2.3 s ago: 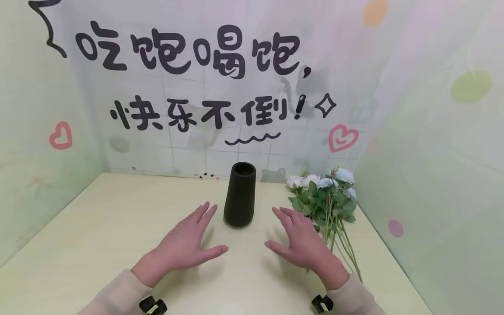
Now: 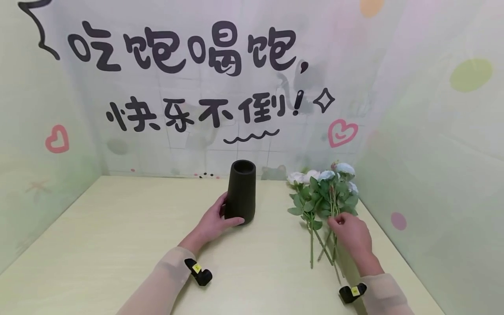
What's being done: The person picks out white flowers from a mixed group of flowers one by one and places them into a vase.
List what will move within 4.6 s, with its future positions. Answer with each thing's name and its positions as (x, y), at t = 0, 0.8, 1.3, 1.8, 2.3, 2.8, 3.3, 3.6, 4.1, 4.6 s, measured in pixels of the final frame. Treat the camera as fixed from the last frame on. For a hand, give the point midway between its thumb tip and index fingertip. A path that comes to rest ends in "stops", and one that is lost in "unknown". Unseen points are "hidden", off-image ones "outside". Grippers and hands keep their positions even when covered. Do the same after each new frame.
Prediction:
blue flower sprig: (334, 207) (332, 197) (315, 199) (293, 203) (285, 214) (281, 214) stops
right hand: (324, 223) (323, 214) (307, 218) (287, 223) (281, 230) (276, 230) (291, 209) (301, 198) (307, 218) (306, 220)

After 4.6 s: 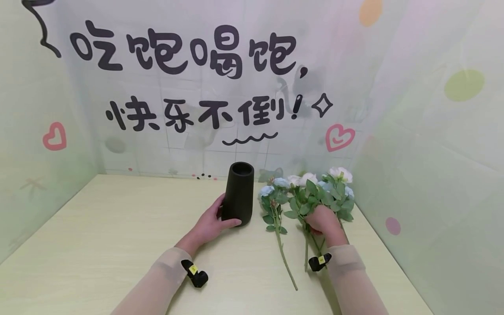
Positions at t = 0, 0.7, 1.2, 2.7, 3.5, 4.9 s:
white rose with leaves: (306, 214) (307, 204) (303, 201) (299, 168) (288, 152) (309, 149)
right hand: (303, 222) (303, 210) (300, 203) (291, 172) (280, 157) (291, 149)

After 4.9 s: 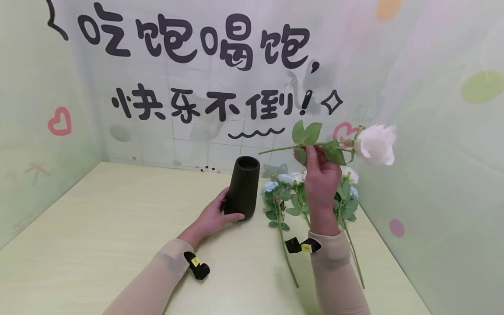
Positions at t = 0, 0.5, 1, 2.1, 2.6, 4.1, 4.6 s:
white rose with leaves: (323, 146) (304, 148) (286, 155) (263, 145) (266, 143) (255, 151) (255, 151)
right hand: (301, 145) (281, 149) (265, 159) (250, 163) (247, 164) (252, 163) (265, 162)

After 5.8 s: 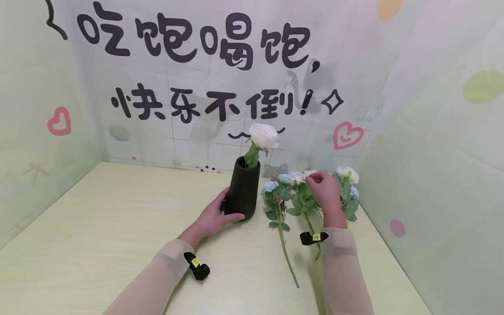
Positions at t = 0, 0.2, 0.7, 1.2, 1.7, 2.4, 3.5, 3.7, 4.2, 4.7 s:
white rose with leaves: (303, 201) (303, 201) (303, 201) (302, 200) (301, 199) (305, 189) (311, 166) (311, 164) (318, 155) (324, 145)
right hand: (301, 178) (299, 190) (299, 207) (296, 208) (298, 205) (301, 195) (305, 170) (306, 167) (310, 159) (315, 152)

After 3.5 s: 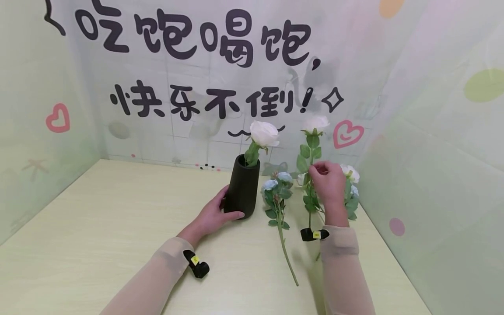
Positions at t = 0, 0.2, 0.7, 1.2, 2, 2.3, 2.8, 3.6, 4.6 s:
white rose with leaves: (311, 164) (312, 162) (318, 153) (324, 143) (360, 137) (358, 137) (325, 141) (288, 145) (251, 152)
right hand: (305, 168) (306, 165) (310, 158) (316, 150) (344, 140) (341, 140) (305, 144) (273, 153) (250, 164)

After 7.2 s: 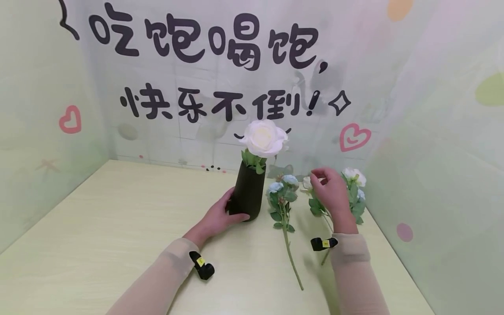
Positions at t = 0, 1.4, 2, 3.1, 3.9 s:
white rose with leaves: (320, 205) (321, 205) (320, 195) (319, 165) (353, 145)
right hand: (305, 174) (316, 208) (317, 199) (313, 166) (333, 152)

